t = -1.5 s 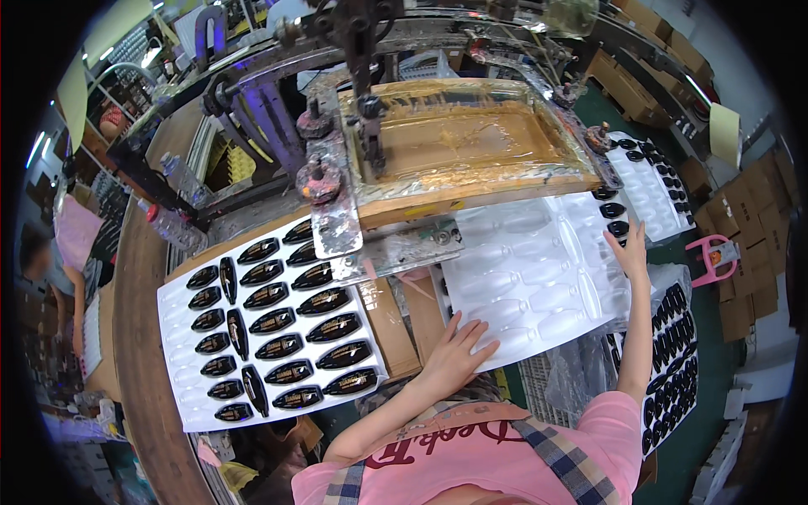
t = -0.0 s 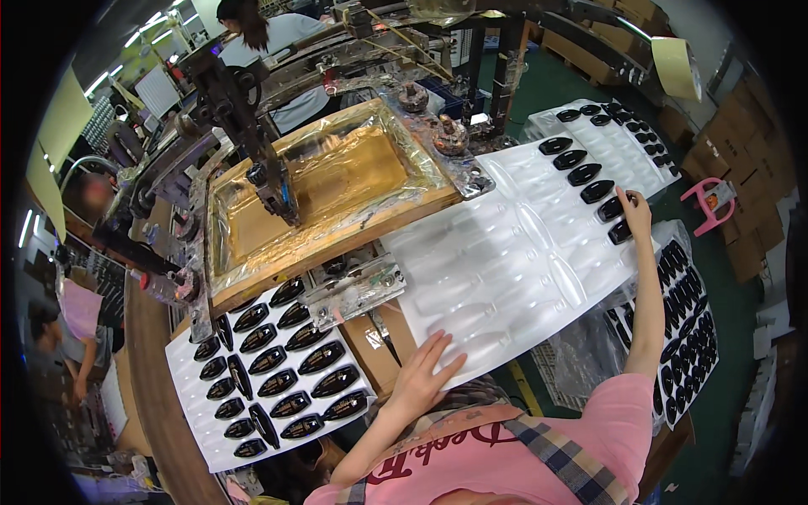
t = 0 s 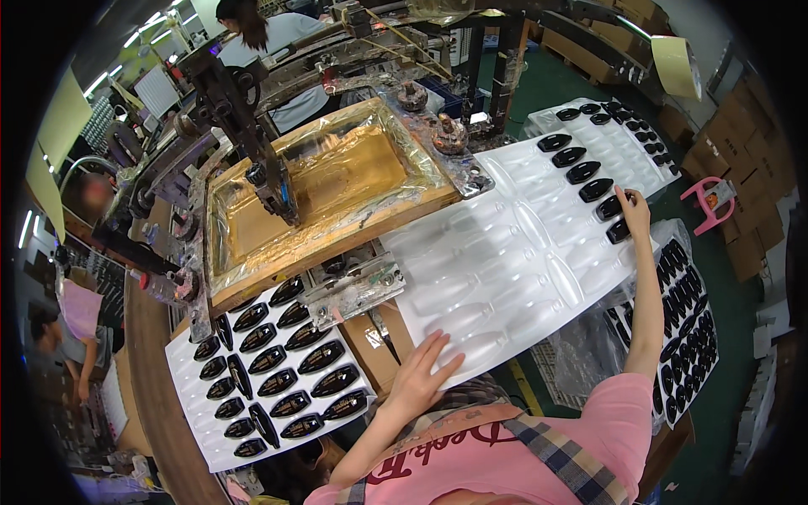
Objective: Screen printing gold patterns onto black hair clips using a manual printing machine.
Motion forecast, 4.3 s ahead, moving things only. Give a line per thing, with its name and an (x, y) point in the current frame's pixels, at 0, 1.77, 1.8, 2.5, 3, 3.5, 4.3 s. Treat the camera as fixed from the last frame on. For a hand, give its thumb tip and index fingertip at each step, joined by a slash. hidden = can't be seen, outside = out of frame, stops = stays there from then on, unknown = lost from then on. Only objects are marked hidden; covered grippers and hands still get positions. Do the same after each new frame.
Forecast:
white molded plastic tray: (511, 250) (490, 275) stops
glossy black oval clip 1: hidden (221, 265) (221, 265) (188, 342) (174, 353) stops
glossy black oval clip 2: (619, 231) (358, 254) (358, 255) hidden hidden (354, 254) (184, 364)
glossy black oval clip 3: (610, 208) (610, 208) (610, 208) (579, 185) (604, 220) (404, 230) hidden
glossy black oval clip 4: (596, 189) (596, 189) (596, 189) (596, 189) (596, 189) (596, 189) (563, 166)
left hand: (440, 384)/(463, 354) (226, 253)/(225, 238) (217, 263)/(216, 250) (172, 355)/(170, 352) (201, 308)/(193, 298) (293, 211)/(293, 198) (167, 365)/(173, 369)
right hand: (617, 191)/(627, 193) (353, 266)/(352, 231) (351, 269)/(350, 233) (570, 195)/(585, 181) (604, 212)/(607, 205) (418, 236)/(415, 205) (561, 174)/(574, 157)

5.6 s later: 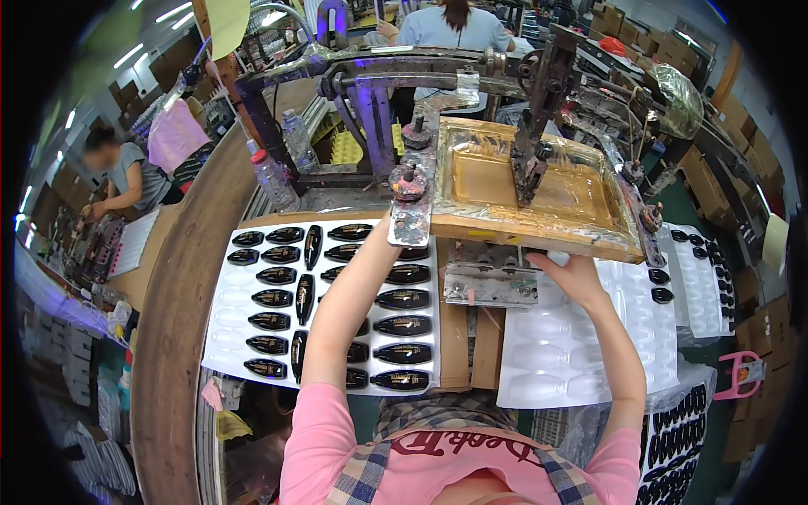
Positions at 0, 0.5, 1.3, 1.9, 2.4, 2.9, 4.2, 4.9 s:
glossy black oval clip 3: hidden (232, 258) (234, 279) stops
glossy black oval clip 4: (535, 258) hidden hidden (400, 202) (229, 294) stops
glossy black oval clip 5: (662, 295) (662, 295) (652, 272) (513, 255) hidden hidden (226, 316) (230, 321)
left hand: (447, 168)/(449, 159) (217, 243)/(212, 239) (327, 231)/(328, 217) (379, 179)/(386, 175) (209, 284)/(213, 289) (258, 248)/(256, 242) (205, 299)/(200, 300) (258, 253)/(257, 250)
right hand: (531, 259)/(540, 240) (556, 263)/(565, 246) (654, 289)/(662, 279) (504, 264)/(511, 238) (645, 260)/(657, 254) (658, 271)/(664, 264) (646, 252)/(654, 242) (656, 256)/(662, 249)

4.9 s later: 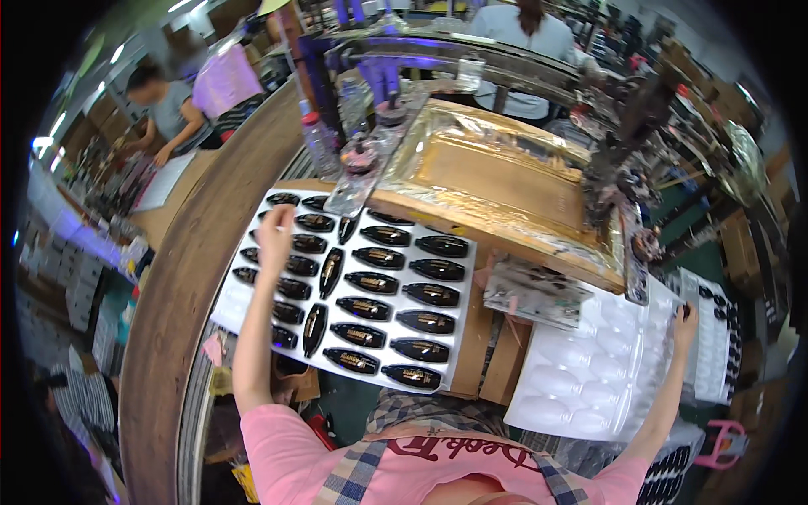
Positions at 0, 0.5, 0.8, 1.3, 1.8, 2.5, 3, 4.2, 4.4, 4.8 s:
glossy black oval clip 6: hidden (542, 272) (449, 194) (240, 291) stops
glossy black oval clip 7: (684, 312) (624, 302) (556, 273) hidden hidden (536, 266) (498, 300) (355, 376) (340, 372) (323, 364)
left hand: (295, 214)/(294, 211) (513, 202)/(517, 188) (434, 179)/(439, 170) (218, 280)/(218, 276) (254, 254)/(255, 245) (517, 183)/(524, 173) (474, 254)/(482, 243) (306, 366)/(304, 348) (298, 363)/(294, 346) (287, 360)/(284, 345)
right hand: (684, 309)/(690, 303) (615, 309)/(622, 292) (545, 279)/(557, 257) (633, 319)/(641, 295) (628, 357)/(637, 333) (605, 407)/(610, 391) (545, 410)/(566, 381) (400, 406)/(410, 373) (384, 404)/(392, 370) (369, 396)/(375, 363)

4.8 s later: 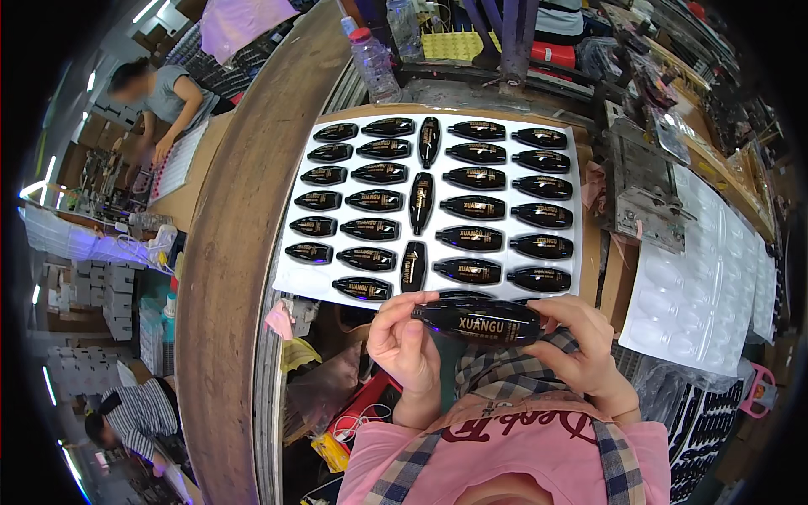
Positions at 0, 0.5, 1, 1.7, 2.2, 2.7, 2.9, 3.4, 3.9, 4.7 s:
glossy black oval clip 7: (480, 321) (369, 282) (295, 282) (182, 437) stops
left hand: (415, 324)/(407, 305) (331, 287)/(315, 272) (280, 275)/(279, 269) (279, 281)/(294, 280) (225, 328)/(235, 320) (226, 405)/(230, 396) (232, 424)/(234, 416) (233, 401)/(232, 391) (247, 352)/(252, 344) (246, 352)/(255, 345)
right hand: (526, 347)/(537, 305) (552, 306)/(563, 261) (602, 296)/(608, 272) (582, 298)/(568, 294) (481, 258)/(466, 264) (356, 245)/(350, 256) (319, 253)/(317, 261) (299, 225)/(299, 227) (331, 269)/(324, 277) (512, 318)/(492, 320)

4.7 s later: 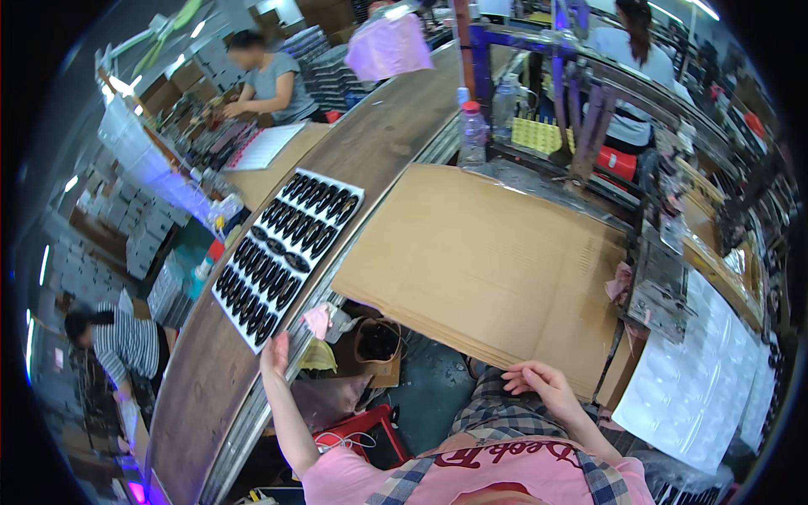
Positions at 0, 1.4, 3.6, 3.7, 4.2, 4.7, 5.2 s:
white molded plastic tray: (694, 372) (721, 410) (511, 295) (520, 294) (497, 289) (520, 279) (514, 280)
glossy black oval clip 8: hidden hidden (630, 396) (632, 406) (710, 333) (671, 286) (669, 287)
left hand: (269, 336)/(279, 333) (647, 400)/(655, 382) (514, 345)/(524, 312) (528, 339)/(535, 303) (523, 329)/(523, 296) (551, 311)/(552, 291) (546, 316)/(548, 297)
right hand: (528, 370)/(511, 370) (622, 452)/(617, 445) (621, 404)/(633, 392) (631, 422)/(643, 406) (701, 349)/(718, 317) (672, 298)/(678, 279) (667, 372)/(673, 358)

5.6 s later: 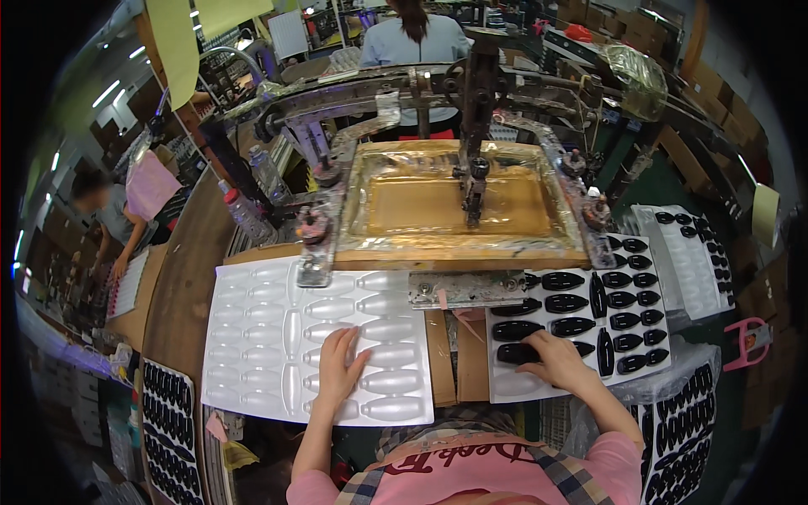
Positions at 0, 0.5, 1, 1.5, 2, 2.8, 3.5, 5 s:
glossy black oval clip 8: (467, 268) (464, 270) (417, 262) (385, 256) hidden hidden (383, 257) (383, 257)
glossy black oval clip 9: (519, 353) (569, 289) hidden hidden hidden hidden (382, 276) (379, 283)
glossy black oval clip 10: (516, 331) (516, 331) (516, 331) (516, 331) (512, 331) (554, 282) hidden (372, 263)
glossy black oval clip 11: (516, 307) (516, 307) (516, 307) (516, 307) (516, 307) (516, 307) (516, 307) (488, 274)
left hand: (366, 353)/(357, 335) (414, 240)/(415, 228) (372, 188)/(379, 182) (359, 253)/(356, 253) (367, 259)/(364, 260) (413, 211)/(411, 197) (355, 276)/(356, 272) (337, 249)/(341, 245)
right hand: (524, 368)/(532, 344) (559, 311)/(568, 271) (480, 277)/(481, 243) (529, 281)/(533, 263) (522, 344)/(525, 318) (547, 293)/(558, 260) (510, 273)/(511, 258) (481, 278)/(485, 256)

